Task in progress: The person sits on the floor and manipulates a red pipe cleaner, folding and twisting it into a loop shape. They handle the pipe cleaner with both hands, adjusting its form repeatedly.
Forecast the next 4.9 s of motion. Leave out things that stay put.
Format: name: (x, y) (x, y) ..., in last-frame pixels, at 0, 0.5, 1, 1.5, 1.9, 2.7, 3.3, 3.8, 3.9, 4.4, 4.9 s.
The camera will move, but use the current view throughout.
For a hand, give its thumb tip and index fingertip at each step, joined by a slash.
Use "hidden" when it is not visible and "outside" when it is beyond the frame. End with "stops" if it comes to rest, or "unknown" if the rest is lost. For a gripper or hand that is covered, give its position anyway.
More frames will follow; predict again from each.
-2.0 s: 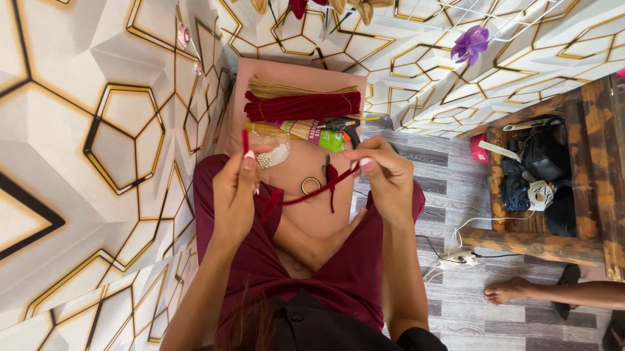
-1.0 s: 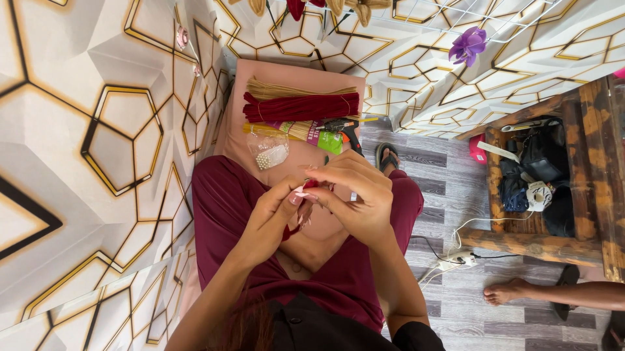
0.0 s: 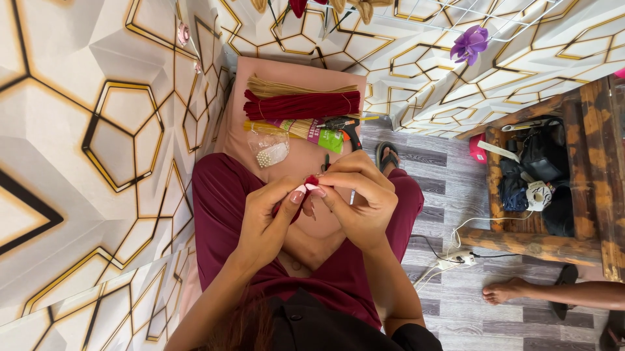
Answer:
red pipe cleaner piece: (304, 195) (310, 190) (312, 197) (293, 186) (325, 185) (347, 172) (344, 179) (341, 181) (342, 181) (324, 171) (330, 174)
left hand: (303, 189)/(315, 209) (306, 194)/(322, 206) (307, 197)/(322, 210) (285, 199)/(295, 186) (275, 196)/(295, 209) (299, 199)/(310, 200) (298, 209)/(295, 192) (292, 212)/(292, 203) (293, 214)/(294, 206) (288, 202)/(298, 205) (291, 192)/(305, 203)
right hand: (314, 183)/(318, 182) (315, 187)/(316, 178) (319, 191)/(322, 193) (362, 164)/(369, 164) (397, 150)/(404, 150) (417, 141)/(426, 141) (423, 138)/(426, 141) (411, 143)/(415, 145) (409, 143)/(413, 146) (372, 153)/(376, 99) (309, 189)/(313, 186)

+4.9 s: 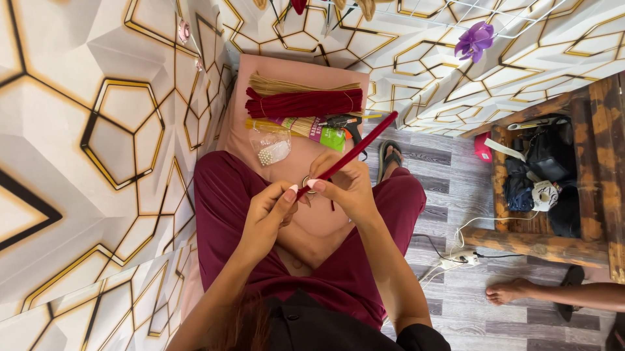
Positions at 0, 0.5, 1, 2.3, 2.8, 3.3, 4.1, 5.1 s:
red pipe cleaner piece: (330, 172) (300, 181) (310, 198) (322, 185) (305, 193) (316, 195) (314, 193) (318, 175)
left hand: (290, 190)/(304, 201) (289, 189)/(303, 198) (298, 193)/(307, 210) (302, 194)/(309, 186) (296, 192)/(307, 198) (307, 201)/(314, 204) (306, 196)/(313, 193) (305, 188)/(311, 183)
right hand: (309, 187)/(313, 184) (314, 202)/(307, 183) (319, 194)/(312, 197) (315, 184)/(318, 189) (320, 192)/(311, 189) (316, 197)/(310, 196) (331, 192)/(319, 186) (316, 180)/(319, 189)

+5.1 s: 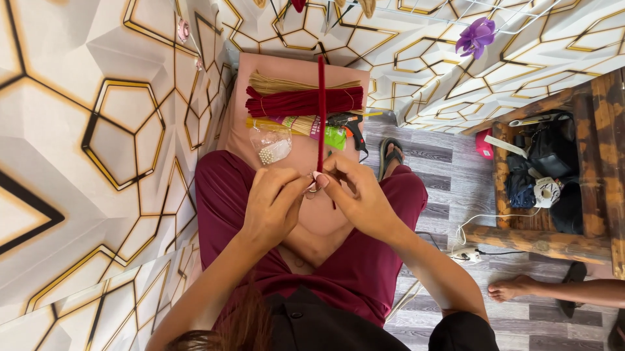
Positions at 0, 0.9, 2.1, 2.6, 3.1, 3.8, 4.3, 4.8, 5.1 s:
red pipe cleaner piece: (318, 174) (306, 189) (299, 202) (308, 182) (294, 178) (283, 179) (282, 175) (287, 184) (287, 186)
left hand: (305, 186)/(311, 182) (297, 188)/(299, 188) (307, 206)/(304, 207) (253, 200)/(258, 207) (296, 177)/(290, 186) (286, 181)/(294, 168) (282, 178)/(285, 168) (281, 186)/(289, 178) (289, 177)/(291, 179)
right hand: (316, 179)/(319, 187) (314, 192)/(313, 181) (311, 204)/(310, 202) (327, 170)/(327, 166) (308, 167)/(306, 146) (308, 184)/(304, 191) (302, 181)/(291, 174) (297, 183)/(293, 179) (297, 182)/(294, 182)

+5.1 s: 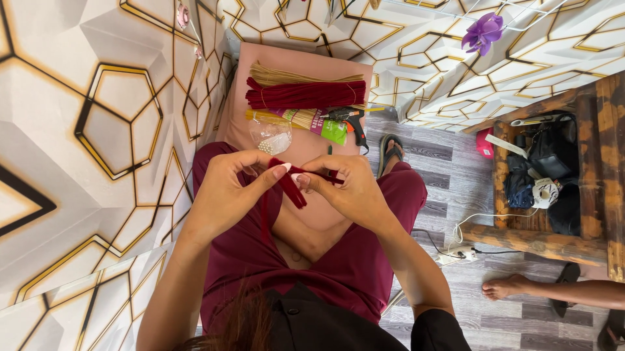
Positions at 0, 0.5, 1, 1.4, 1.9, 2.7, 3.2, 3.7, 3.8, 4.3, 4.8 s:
red pipe cleaner piece: (287, 180) (286, 178) (286, 169) (290, 177) (289, 176) (272, 172) (274, 176) (274, 176) (274, 177) (281, 175) (280, 171)
left hand: (289, 171)/(291, 173) (288, 162)/(287, 173) (289, 155)/(288, 156) (293, 168)/(290, 167) (296, 160)/(293, 159) (266, 154)/(269, 148) (263, 160)/(267, 160) (256, 155)/(264, 153) (252, 155)/(265, 155) (267, 159)/(274, 151) (308, 170)/(316, 180)
right hand: (297, 177)/(294, 176) (297, 177)/(289, 179) (291, 180)/(280, 180) (294, 191)/(288, 193) (287, 185)/(277, 188) (279, 180)/(268, 185) (280, 180)/(280, 195) (290, 179)/(291, 200) (291, 180)/(295, 205) (298, 181)/(301, 209) (301, 183)/(300, 211)

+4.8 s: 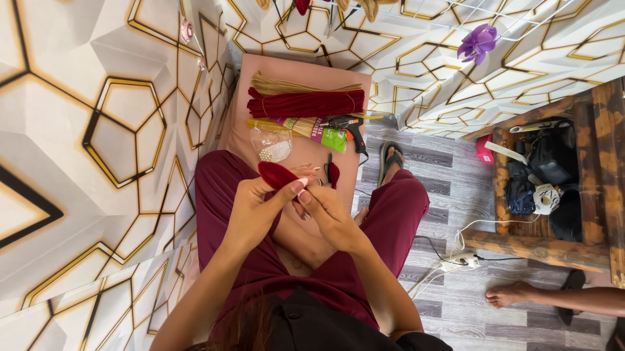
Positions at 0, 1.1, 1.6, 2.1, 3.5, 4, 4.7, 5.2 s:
red pipe cleaner piece: (280, 178) (270, 169) (273, 167) (271, 169) (274, 171) (275, 176) (273, 168) (285, 187)
left hand: (307, 178)/(315, 187) (292, 166)/(300, 163) (299, 163)/(308, 173) (276, 160)/(280, 151) (271, 159)/(272, 150) (282, 180)/(284, 164) (268, 176)/(269, 152) (285, 190)/(283, 177)
right hand: (300, 190)/(300, 218) (283, 179)/(294, 173) (287, 182)/(294, 179) (285, 182)/(293, 180) (287, 189)/(292, 191) (301, 183)/(308, 187) (295, 179)/(305, 181) (293, 184)/(302, 188)

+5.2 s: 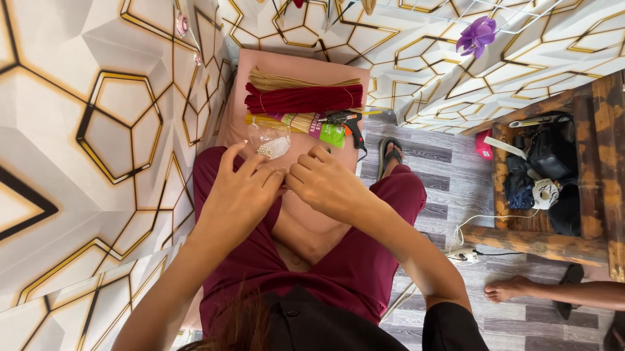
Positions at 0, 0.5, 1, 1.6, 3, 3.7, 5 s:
red pipe cleaner piece: (283, 183) (286, 181) (290, 179) (290, 166) (310, 204) (282, 184) (308, 216)
left hand: (283, 186)/(280, 173) (269, 174)/(272, 173) (278, 178)/(276, 178) (273, 167)/(278, 160) (290, 209)/(296, 206) (270, 191)/(273, 179) (310, 218)/(316, 233)
right hand: (291, 180)/(300, 184) (290, 178)/(296, 184) (295, 178)/(298, 178) (287, 176)/(288, 177) (303, 209)/(307, 206) (280, 176)/(289, 177) (307, 212)/(306, 204)

